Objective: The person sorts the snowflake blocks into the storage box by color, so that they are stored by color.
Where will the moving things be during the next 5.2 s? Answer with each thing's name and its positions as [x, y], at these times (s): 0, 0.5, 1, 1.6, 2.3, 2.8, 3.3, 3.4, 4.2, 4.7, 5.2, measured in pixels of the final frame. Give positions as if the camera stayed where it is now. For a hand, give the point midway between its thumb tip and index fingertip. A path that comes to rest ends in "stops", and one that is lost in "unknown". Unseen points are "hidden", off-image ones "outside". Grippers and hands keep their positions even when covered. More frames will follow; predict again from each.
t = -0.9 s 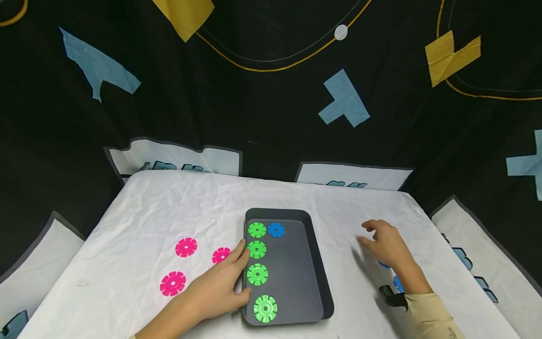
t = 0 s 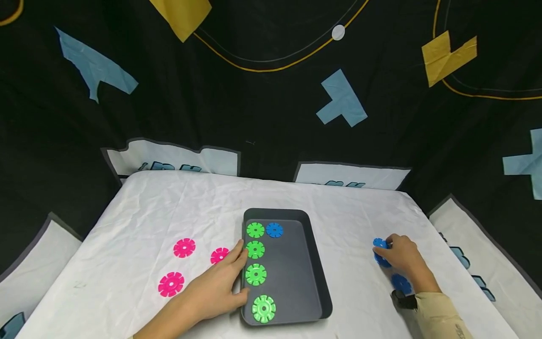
blue snowflake block: [381, 245] [376, 243] [361, 232] [336, 230] [315, 230] [294, 227] [276, 234] [274, 237] [275, 248] stops
right hand: [374, 245] [370, 243] [354, 232] [329, 229] [309, 229] [288, 226] [268, 233] [268, 236] [268, 248] [279, 239] [300, 235]

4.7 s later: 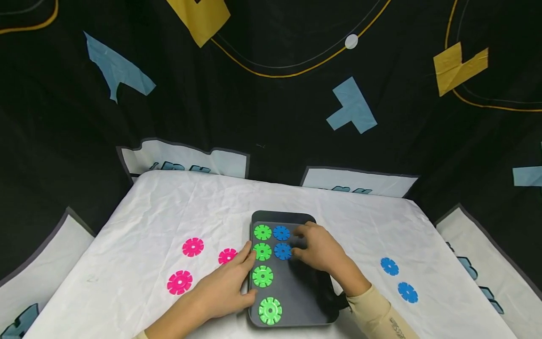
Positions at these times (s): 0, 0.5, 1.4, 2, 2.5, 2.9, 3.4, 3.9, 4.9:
blue snowflake block: [390, 266] [390, 266] [390, 266] [390, 266] [389, 265] [386, 264] [380, 263] [379, 266] [360, 256]
right hand: [286, 242] [308, 238] [354, 252] [376, 263] [381, 265] [379, 265] [373, 262] [364, 265] [347, 255]

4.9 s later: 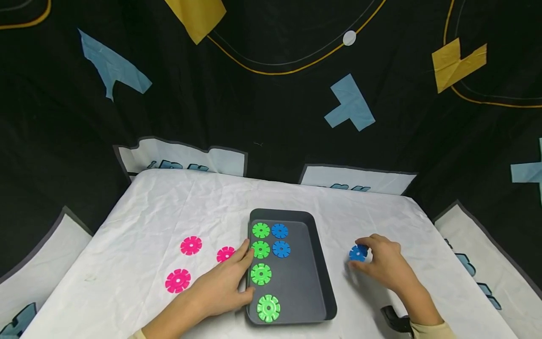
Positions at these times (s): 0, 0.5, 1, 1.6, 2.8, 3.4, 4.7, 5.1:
blue snowflake block: [358, 253] [341, 248] [320, 246] [290, 255] [281, 270] stops
right hand: [345, 253] [328, 248] [308, 246] [278, 257] [273, 265] [307, 250] [389, 282] [398, 292]

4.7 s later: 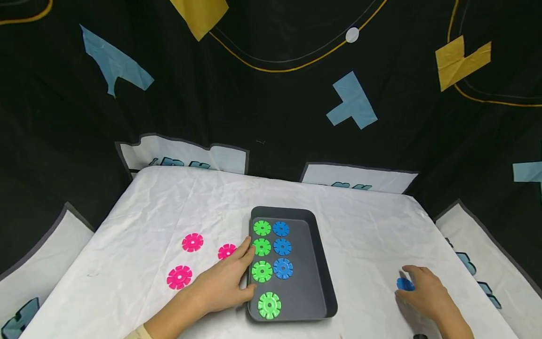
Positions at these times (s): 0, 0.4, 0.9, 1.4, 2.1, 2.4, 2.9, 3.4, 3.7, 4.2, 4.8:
blue snowflake block: [406, 285] [407, 286] [404, 285] [394, 281] [351, 258] [321, 264] [293, 293] [282, 296] [284, 298] stops
right hand: [390, 280] [398, 290] [391, 285] [383, 279] [340, 258] [312, 265] [284, 293] [272, 297] [274, 289] [305, 243] [312, 248]

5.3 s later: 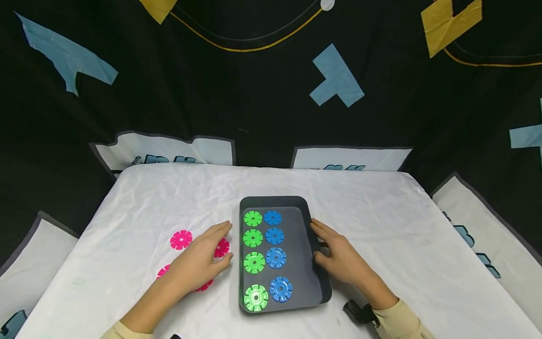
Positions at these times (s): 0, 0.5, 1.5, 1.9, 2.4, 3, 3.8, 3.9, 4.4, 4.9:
pink snowflake block: [221, 248] [221, 248] [220, 249] [220, 249] [219, 228] [253, 210] [289, 201] [291, 203] [293, 215] [293, 218]
left hand: [227, 240] [214, 247] [217, 250] [217, 249] [216, 229] [249, 210] [285, 201] [287, 203] [287, 217] [287, 219]

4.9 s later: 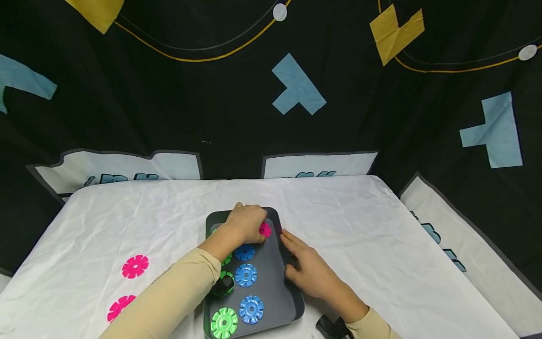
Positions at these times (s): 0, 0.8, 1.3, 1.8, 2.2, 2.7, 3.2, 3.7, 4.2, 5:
pink snowflake block: [135, 266] [135, 266] [135, 266] [135, 266] [133, 266] [139, 262] [159, 249] [188, 239] [233, 229] [269, 244]
left hand: [258, 231] [225, 194] [172, 218] [136, 262] [131, 268] [138, 263] [156, 251] [184, 241] [229, 230] [260, 247]

